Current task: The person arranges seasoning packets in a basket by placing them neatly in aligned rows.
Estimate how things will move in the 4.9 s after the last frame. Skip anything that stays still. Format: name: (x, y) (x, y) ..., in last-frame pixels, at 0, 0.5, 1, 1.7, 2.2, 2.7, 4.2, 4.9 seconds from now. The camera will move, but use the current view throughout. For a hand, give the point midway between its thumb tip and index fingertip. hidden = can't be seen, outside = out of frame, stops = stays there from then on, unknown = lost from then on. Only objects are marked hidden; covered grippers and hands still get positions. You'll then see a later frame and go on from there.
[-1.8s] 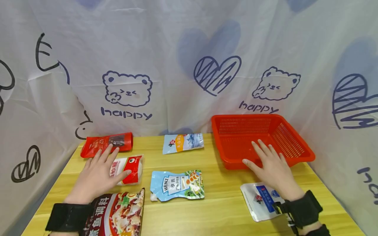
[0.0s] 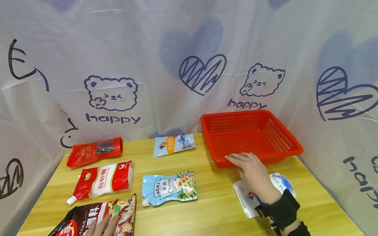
dark brown fish seasoning packet: hidden (97, 222) (91, 224) (97, 201) (126, 166) (148, 154) (170, 146) (178, 138)
right hand: (228, 159) (229, 159) (229, 159) (228, 158) (227, 156) (212, 142) (200, 139) (208, 134)

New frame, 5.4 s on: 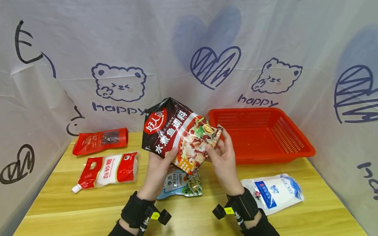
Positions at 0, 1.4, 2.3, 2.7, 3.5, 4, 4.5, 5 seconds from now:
dark brown fish seasoning packet: (181, 136) (180, 139) (191, 151) (194, 143) (196, 150) (225, 142) (281, 106) (286, 106)
left hand: (171, 140) (171, 141) (179, 149) (176, 148) (175, 148) (201, 141) (222, 137) (233, 153)
right hand: (211, 134) (210, 136) (205, 144) (206, 140) (209, 141) (236, 135) (290, 102) (291, 99)

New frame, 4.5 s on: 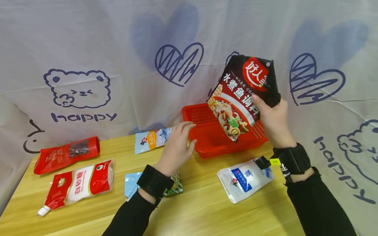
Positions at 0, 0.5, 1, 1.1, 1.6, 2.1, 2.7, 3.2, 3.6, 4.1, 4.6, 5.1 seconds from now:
dark brown fish seasoning packet: (242, 96) (248, 96) (255, 106) (255, 108) (254, 114) (255, 115) stops
left hand: (194, 132) (207, 146) (208, 150) (208, 150) (207, 151) (208, 150) (209, 150) (209, 150) (210, 150) (208, 150) (204, 150) (178, 145)
right hand: (249, 91) (253, 90) (257, 97) (257, 99) (257, 106) (262, 109) (274, 104) (248, 117) (223, 141) (218, 147) stops

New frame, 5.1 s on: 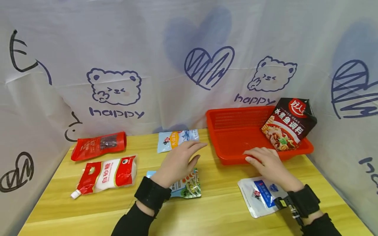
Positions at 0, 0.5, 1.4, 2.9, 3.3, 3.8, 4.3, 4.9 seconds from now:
red and white spouted sugar pouch: (108, 175) (108, 175) (108, 175) (109, 171) (109, 166) (125, 162) (146, 163) (162, 169)
left hand: (201, 149) (151, 143) (127, 161) (126, 154) (124, 148) (133, 142) (151, 143) (169, 149)
right hand: (240, 155) (240, 155) (240, 155) (240, 155) (240, 155) (240, 155) (239, 151) (216, 144)

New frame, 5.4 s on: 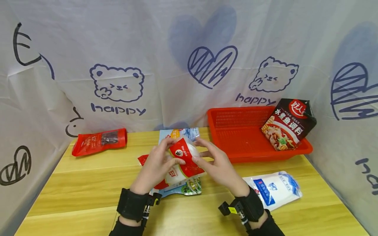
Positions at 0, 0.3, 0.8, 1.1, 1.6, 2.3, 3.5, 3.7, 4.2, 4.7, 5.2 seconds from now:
red and white spouted sugar pouch: (172, 168) (173, 169) (175, 168) (176, 162) (177, 156) (178, 152) (183, 160) (185, 163) (187, 166) (188, 166) (189, 158)
left hand: (181, 149) (182, 151) (182, 150) (174, 148) (155, 141) (160, 143) (171, 149) (176, 152) (179, 153) (177, 149) (169, 142)
right hand: (192, 147) (190, 150) (191, 149) (196, 147) (204, 142) (207, 139) (199, 146) (194, 155) (193, 159) (193, 158) (198, 151)

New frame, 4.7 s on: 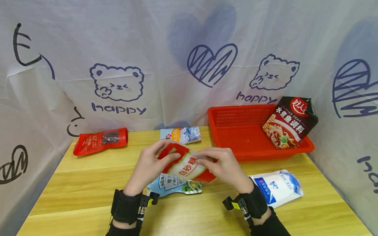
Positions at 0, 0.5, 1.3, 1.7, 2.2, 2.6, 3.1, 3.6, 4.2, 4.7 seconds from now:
red and white spouted sugar pouch: (188, 165) (189, 157) (190, 150) (188, 149) (188, 150) (189, 154) (192, 162) (195, 164) (204, 155) (236, 127)
left hand: (177, 148) (169, 141) (183, 149) (182, 147) (179, 146) (180, 149) (183, 154) (189, 153) (190, 139) (192, 127)
right hand: (193, 157) (198, 150) (202, 145) (200, 145) (208, 140) (212, 137) (204, 151) (203, 154) (216, 140) (252, 112)

